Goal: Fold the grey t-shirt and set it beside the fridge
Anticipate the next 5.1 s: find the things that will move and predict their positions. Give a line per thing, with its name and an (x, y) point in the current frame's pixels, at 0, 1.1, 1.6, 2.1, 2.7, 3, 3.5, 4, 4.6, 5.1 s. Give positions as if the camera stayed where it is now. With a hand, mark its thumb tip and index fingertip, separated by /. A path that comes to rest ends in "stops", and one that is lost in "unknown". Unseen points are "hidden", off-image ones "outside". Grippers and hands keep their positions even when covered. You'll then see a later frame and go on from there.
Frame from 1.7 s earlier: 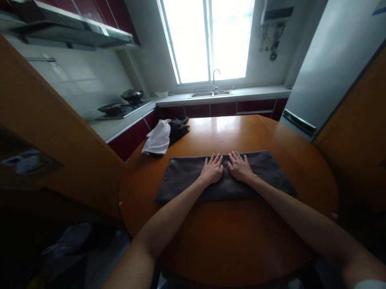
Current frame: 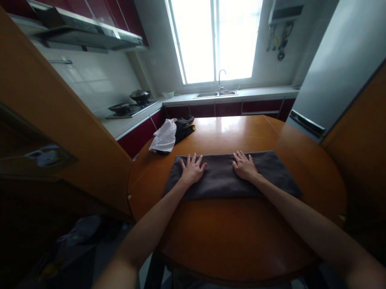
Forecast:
left hand: (206, 163)/(201, 156) (198, 160)/(192, 152) (222, 178)/(222, 164) (222, 179)/(222, 167) (217, 174)/(215, 163) (218, 172)/(215, 162) (210, 166)/(205, 158) (199, 162)/(193, 156) (215, 163)/(209, 154) (235, 166)/(229, 157)
right hand: (233, 162)/(234, 154) (253, 151)/(258, 146) (227, 171)/(226, 161) (225, 174)/(225, 164) (225, 174)/(225, 164) (233, 162)/(235, 152) (241, 160)/(246, 152) (239, 160)/(243, 153) (243, 159)/(248, 152) (242, 159)/(247, 150)

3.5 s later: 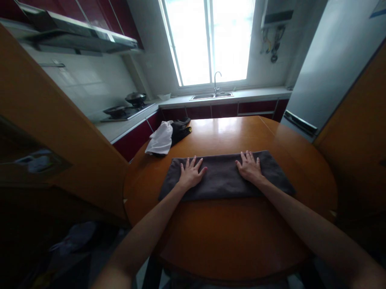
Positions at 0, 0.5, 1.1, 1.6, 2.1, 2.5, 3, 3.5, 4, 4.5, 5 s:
grey t-shirt: (223, 176) (224, 176) (223, 176) (225, 176) (224, 178) (225, 177) (223, 178) (223, 177) (223, 177) (224, 176) (210, 175)
left hand: (206, 168)/(202, 159) (196, 164)/(190, 158) (211, 164)/(206, 156) (231, 167)/(226, 158) stops
right hand: (237, 161)/(242, 153) (235, 161)/(239, 153) (239, 160)/(244, 153) (238, 160)/(243, 151) (234, 163)/(236, 154) (237, 160)/(239, 153) (246, 156)/(251, 147) (267, 163)/(273, 165) (267, 161)/(269, 162) (259, 156)/(259, 153) (237, 162)/(238, 158)

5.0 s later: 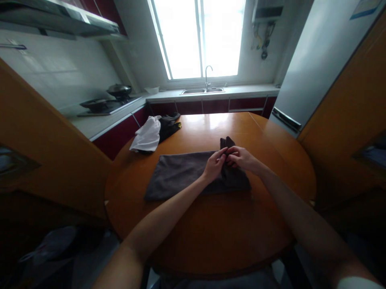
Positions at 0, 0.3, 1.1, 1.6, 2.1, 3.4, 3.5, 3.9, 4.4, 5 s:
grey t-shirt: (199, 172) (198, 171) (185, 164) (180, 174) (179, 174) (185, 176) (184, 176) (182, 175) stops
left hand: (227, 155)/(227, 148) (226, 161)/(226, 150) (181, 139)/(180, 128) (161, 168)/(163, 153) (161, 170)/(162, 162) (172, 163)/(171, 155) (173, 164)/(171, 155) (172, 164)/(172, 156) (162, 155)/(161, 152) (169, 161)/(171, 154)
right hand: (227, 158)/(227, 154) (235, 154)/(232, 151) (210, 172)/(209, 151) (203, 193)/(192, 178) (208, 191)/(193, 181) (196, 156)/(198, 148) (195, 158)/(199, 149) (192, 181)/(188, 168) (200, 180)/(196, 170) (200, 179)/(197, 167)

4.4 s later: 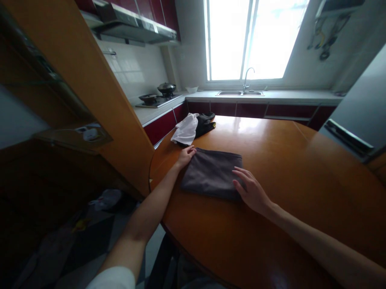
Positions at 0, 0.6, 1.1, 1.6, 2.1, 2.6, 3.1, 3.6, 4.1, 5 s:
grey t-shirt: (213, 173) (214, 173) (210, 176) (212, 176) (215, 174) (215, 174) (215, 173) (214, 173) (215, 172) (246, 169)
left hand: (198, 149)/(196, 146) (204, 157)/(206, 150) (203, 162)/(206, 155) (204, 162)/(206, 155) (204, 162)/(206, 155) (204, 161)/(206, 154) (197, 158)/(193, 161) (197, 161)/(193, 164) (198, 159)/(194, 161) (230, 155)/(223, 149)
right hand: (234, 182)/(230, 171) (234, 182)/(232, 168) (217, 156)/(218, 145) (210, 158)/(215, 150) (232, 154)/(237, 148) (217, 183)/(215, 172) (243, 166)/(247, 173) (238, 169)/(244, 175) (233, 170)/(241, 173) (271, 167)/(277, 169)

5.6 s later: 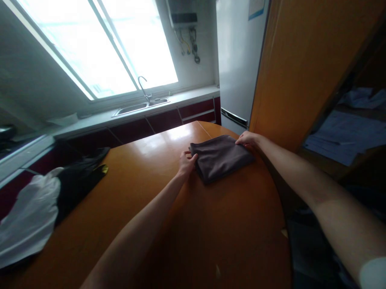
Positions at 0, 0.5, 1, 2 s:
grey t-shirt: (220, 157) (225, 148) stops
left hand: (198, 153)/(192, 152) (208, 145)/(201, 146) (201, 143)/(200, 147) (109, 203)/(114, 197)
right hand: (234, 145)/(238, 143) (235, 137)/(238, 134) (218, 146)/(220, 141) (232, 141)/(232, 138)

